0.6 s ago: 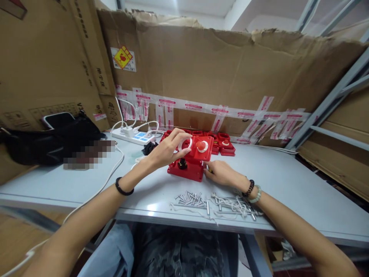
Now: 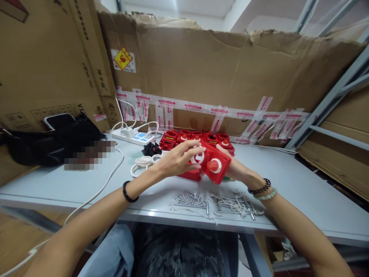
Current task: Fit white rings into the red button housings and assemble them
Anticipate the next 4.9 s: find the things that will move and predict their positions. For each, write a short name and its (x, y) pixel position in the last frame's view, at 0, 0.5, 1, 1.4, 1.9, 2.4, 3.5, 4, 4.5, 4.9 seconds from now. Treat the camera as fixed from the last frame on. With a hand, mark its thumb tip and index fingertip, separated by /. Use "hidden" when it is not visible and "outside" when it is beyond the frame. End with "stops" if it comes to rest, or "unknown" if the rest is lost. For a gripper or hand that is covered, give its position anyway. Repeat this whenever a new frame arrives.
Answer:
red button housing cover: (211, 162) (215, 169) (202, 156) (208, 152) (204, 158) (208, 156) (207, 157) (201, 166) (208, 157) (207, 158)
white plastic ring: (199, 156) (203, 159) (193, 153) (199, 152) (195, 158) (198, 157) (196, 157) (191, 164) (197, 157) (184, 144)
left hand: (200, 167)/(207, 150) (203, 172)/(211, 152) (194, 147)/(200, 144) (196, 166)/(203, 147) (192, 153)/(196, 143) (196, 168)/(200, 149) (196, 169)/(196, 148) (195, 154)/(189, 169) (197, 170)/(200, 149) (185, 146)/(185, 139)
right hand: (215, 144)/(200, 155) (213, 148)/(198, 158) (203, 166)/(210, 139) (201, 169)/(213, 134) (200, 173)/(208, 140) (200, 175)/(209, 140) (200, 178)/(208, 140) (201, 176)/(204, 150) (201, 172)/(211, 143) (201, 172)/(211, 141)

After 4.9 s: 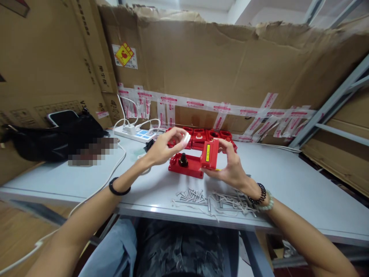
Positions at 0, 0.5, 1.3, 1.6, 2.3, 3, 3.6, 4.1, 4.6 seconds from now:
red button housing cover: (210, 155) (209, 155) (220, 151) (223, 148) (226, 147) (228, 146) (217, 164) stops
white plastic ring: (186, 141) (160, 153) hidden hidden hidden hidden hidden hidden (166, 158)
red housing base with black switch: (186, 165) (186, 165) (190, 166) (193, 164) (198, 166) (193, 158) (190, 170) stops
left hand: (187, 142)/(187, 136) (163, 158)/(165, 149) (183, 172)/(191, 154) (183, 167)/(196, 154) (199, 155)/(191, 149) (195, 148)/(193, 150) (199, 163)/(199, 162) (168, 166)/(169, 153) (161, 169)/(166, 155)
right hand: (204, 170)/(214, 138) (204, 170)/(213, 139) (222, 139)/(216, 143) (227, 136)/(219, 139) (228, 135)/(222, 137) (230, 134)/(223, 136) (216, 145)/(205, 151) (215, 145)/(202, 156) (215, 145)/(202, 156)

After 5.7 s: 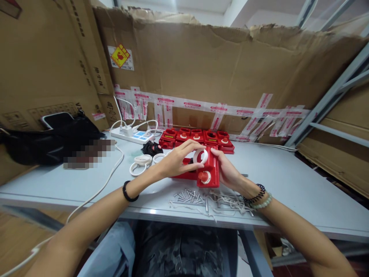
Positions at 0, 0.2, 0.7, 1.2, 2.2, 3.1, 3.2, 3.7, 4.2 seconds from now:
left hand: (202, 166)/(206, 150) (202, 166)/(206, 149) (200, 167)/(209, 152) (201, 165)/(205, 148) (199, 164)/(209, 149) (197, 164)/(208, 155) stops
right hand: (210, 150)/(200, 152) (210, 151)/(199, 151) (209, 149)/(200, 153) (210, 149)/(202, 150) (210, 148)/(203, 146) (209, 148)/(202, 145) (210, 148)/(202, 145) (210, 148)/(201, 148) (211, 147)/(204, 149)

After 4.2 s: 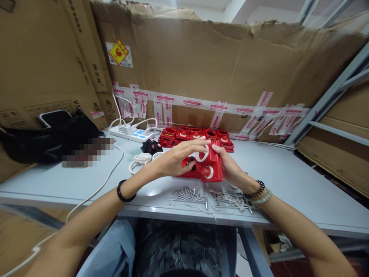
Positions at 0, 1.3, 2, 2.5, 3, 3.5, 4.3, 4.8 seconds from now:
red button housing cover: (212, 162) (212, 149) (213, 154) (213, 155) (213, 155) (213, 153) (215, 152) (213, 155)
white plastic ring: (202, 153) (195, 142) (200, 151) stops
left hand: (196, 161)/(209, 154) (196, 150)/(197, 137) (199, 161)/(202, 140) (200, 161)/(203, 140) (200, 165)/(204, 141) (198, 167)/(208, 144) (197, 163)/(207, 143) (199, 165)/(205, 141)
right hand: (211, 144)/(204, 147) (205, 163)/(217, 131) (205, 169)/(216, 138) (204, 170)/(216, 138) (203, 173)/(216, 138) stops

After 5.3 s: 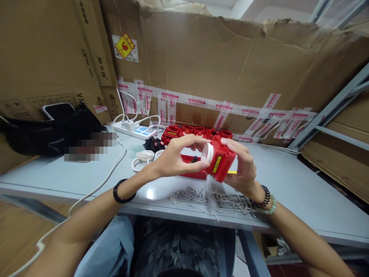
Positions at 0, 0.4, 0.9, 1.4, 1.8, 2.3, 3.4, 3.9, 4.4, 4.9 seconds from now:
red button housing cover: (221, 161) (218, 161) (216, 161) (218, 161) (220, 160) (222, 158) (226, 167) (226, 172) (229, 169) (227, 172)
white plastic ring: (208, 155) (206, 155) (204, 156) (207, 154) (207, 156) (207, 157) (216, 156) (213, 161) (216, 157) (214, 161)
left hand: (209, 165)/(211, 144) (209, 158)/(207, 151) (210, 153)/(204, 155) (209, 162)/(210, 149) (207, 168)/(213, 144) (205, 170)/(219, 148) (209, 167)/(224, 145) (211, 171)/(222, 159) (215, 173)/(221, 146) (205, 164)/(223, 161)
right hand: (209, 175)/(231, 148) (209, 175)/(229, 153) (211, 172)/(217, 169) (208, 174)/(230, 155) (209, 173)/(230, 150) (209, 177)/(228, 138) (229, 144)/(214, 152) (227, 145)/(214, 157) (230, 143)/(215, 154) (226, 142)/(211, 160)

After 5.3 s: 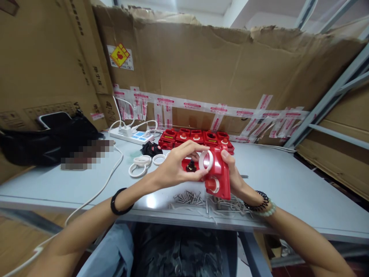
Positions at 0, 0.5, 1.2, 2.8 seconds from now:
white plastic ring: (206, 162) (207, 167) (207, 169) (210, 170)
left hand: (207, 171)/(211, 151) (199, 173)/(214, 169) (205, 178)/(215, 162) (208, 186)/(223, 166)

